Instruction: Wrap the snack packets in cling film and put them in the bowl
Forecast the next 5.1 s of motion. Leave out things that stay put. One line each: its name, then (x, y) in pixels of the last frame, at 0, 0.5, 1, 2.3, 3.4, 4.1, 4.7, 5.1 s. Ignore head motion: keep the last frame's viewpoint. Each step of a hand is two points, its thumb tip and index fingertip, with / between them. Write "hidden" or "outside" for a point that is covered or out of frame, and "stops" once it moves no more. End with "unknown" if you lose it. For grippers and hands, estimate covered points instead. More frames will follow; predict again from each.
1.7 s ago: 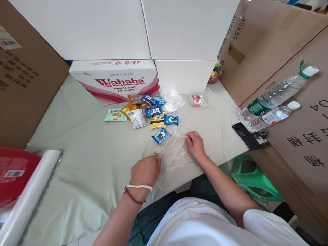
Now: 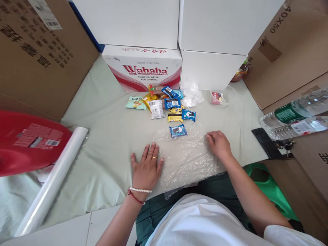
clear cling film sheet: (187, 159) (188, 159) (189, 160) (186, 149) (175, 153) (189, 151) (175, 148) (200, 126)
white and pink snack packet: (156, 109) (154, 111) (188, 123) (186, 150) (173, 153) (183, 149) (174, 148) (200, 126)
left hand: (161, 159)/(159, 146) (166, 163)/(159, 146) (167, 162)/(159, 145) (159, 165)/(160, 166) (160, 147)/(158, 149) (187, 163)/(190, 150) (177, 182)/(181, 178) (144, 176)/(146, 174)
right hand: (209, 136)/(207, 136) (157, 114)/(150, 115) (187, 131)/(185, 117) (214, 153)/(208, 154) (189, 160)/(176, 156) (203, 153)/(203, 149) (168, 152)/(173, 145) (205, 126)/(200, 121)

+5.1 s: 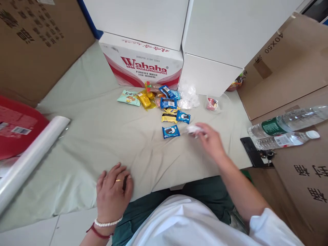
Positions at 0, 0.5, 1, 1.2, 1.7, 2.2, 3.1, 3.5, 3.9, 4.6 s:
clear cling film sheet: (194, 129) (214, 105) (219, 104) stops
white and pink snack packet: (194, 129) (214, 105) (219, 104) stops
clear cling film sheet: hidden hidden (185, 102) (184, 103) (197, 127) (189, 150) (184, 155) (177, 157) (180, 158) (185, 155)
left hand: (129, 176)/(131, 174) (129, 178)/(133, 173) (128, 177)/(133, 173) (129, 177)/(133, 174) (166, 161)/(167, 157) (186, 157)/(187, 156) (175, 153)/(177, 157) (180, 160)/(174, 165) (168, 161)/(164, 165) (166, 155)/(165, 154)
right hand: (199, 130)/(195, 124) (215, 103)/(215, 103) (190, 102)/(188, 99) (185, 106)/(184, 106) (198, 124)/(197, 123) (192, 154)/(188, 148) (190, 157)/(189, 156) (179, 167)/(180, 153) (193, 152)/(194, 152) (202, 148)/(203, 149)

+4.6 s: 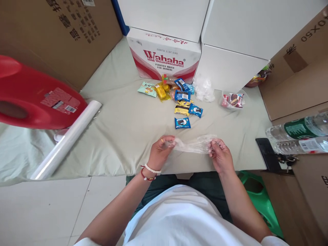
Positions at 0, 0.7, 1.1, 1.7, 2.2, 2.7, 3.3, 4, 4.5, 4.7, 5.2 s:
clear cling film sheet: (193, 145) (182, 144) (177, 147) (195, 142) (202, 137) (174, 147) (182, 152) (182, 150) (179, 153) (178, 153) (175, 152)
blue cookie packet: (195, 111) (195, 111) (195, 111) (195, 111) (195, 111) (195, 111) (195, 111) (195, 111) (196, 111) (201, 105) (184, 101)
left hand: (176, 142)/(175, 141) (169, 134)/(166, 137) (157, 135)/(157, 140) (169, 138)/(163, 133) (214, 159)/(206, 142) (147, 144)/(141, 144) (163, 154)/(165, 140) (160, 154)/(164, 141) (157, 163)/(160, 148) stops
right hand: (211, 141)/(212, 142) (196, 148)/(199, 140) (192, 142)/(194, 146) (193, 142)/(194, 145) (184, 152)/(184, 142) (195, 140)/(195, 144) (205, 147)/(205, 150) (213, 131)/(213, 133) (197, 115)/(197, 109) (198, 110)/(202, 103) (191, 86)/(195, 86)

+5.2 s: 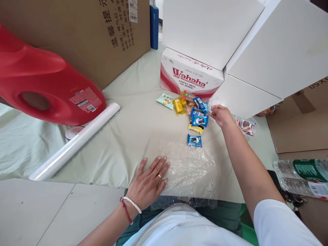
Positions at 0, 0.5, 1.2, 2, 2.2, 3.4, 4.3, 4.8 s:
blue cookie packet: (200, 120) (199, 127) (198, 138) (206, 114) (213, 128) (182, 169) (181, 168) (182, 166)
blue cookie packet with barcode: (198, 113) (198, 113) (198, 113) (204, 112) (210, 127) (184, 168) (189, 171) (196, 169)
left hand: (167, 180)/(171, 164) (167, 180)/(170, 164) (167, 179)/(171, 163) (167, 179)/(171, 163) (168, 179)/(172, 163) (169, 179)/(169, 158) (158, 170)/(165, 157) (161, 192)/(169, 183)
right hand: (209, 107)/(213, 108) (201, 134)/(201, 128) (201, 143)/(198, 138) (206, 119)/(207, 114) (205, 133)/(208, 129) (186, 178)/(183, 159) (192, 177)/(188, 159) (210, 196)/(203, 190)

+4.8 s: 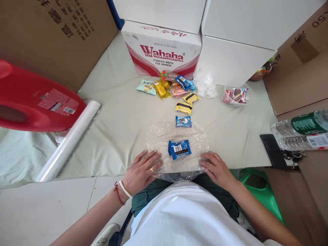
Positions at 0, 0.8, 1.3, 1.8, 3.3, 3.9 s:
clear cling film sheet: (177, 150) (169, 140) (175, 140) (173, 142) (170, 147) (174, 149)
blue cookie packet with barcode: (180, 149) (180, 149) (183, 144) (184, 145) (171, 150) (167, 149)
left hand: (158, 172)/(164, 164) (155, 144)/(152, 138) (175, 143)/(173, 129) (172, 161)/(180, 159) (166, 141)/(165, 141) (158, 148)/(161, 146)
right hand: (205, 168)/(198, 164) (181, 129)/(179, 115) (183, 127)/(180, 123) (183, 140)/(184, 139) (174, 143)/(172, 143) (172, 157)/(166, 156)

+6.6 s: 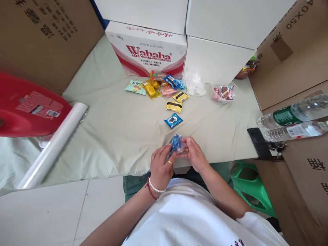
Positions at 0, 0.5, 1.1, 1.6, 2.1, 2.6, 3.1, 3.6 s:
clear cling film sheet: (177, 144) (191, 143) (218, 87) (219, 88) (220, 89) stops
blue cookie packet with barcode: (176, 143) (191, 143) (218, 87) (219, 88) (220, 89) stops
clear cling film sheet: hidden hidden hidden (193, 79) (191, 67) (189, 148) (188, 147) (186, 145)
left hand: (171, 158)/(177, 153) (171, 167)/(181, 163) (141, 153)/(144, 148) (140, 153)/(143, 148) (139, 154)/(143, 150) (170, 135)/(175, 138) (185, 142)/(181, 147) (178, 143)/(171, 138)
right hand: (187, 138)/(181, 143) (196, 141)/(196, 139) (217, 88)/(215, 86) (204, 72)/(203, 72) (199, 58)/(199, 60) (198, 140)/(197, 142) (207, 139)/(203, 133) (196, 142)/(196, 141)

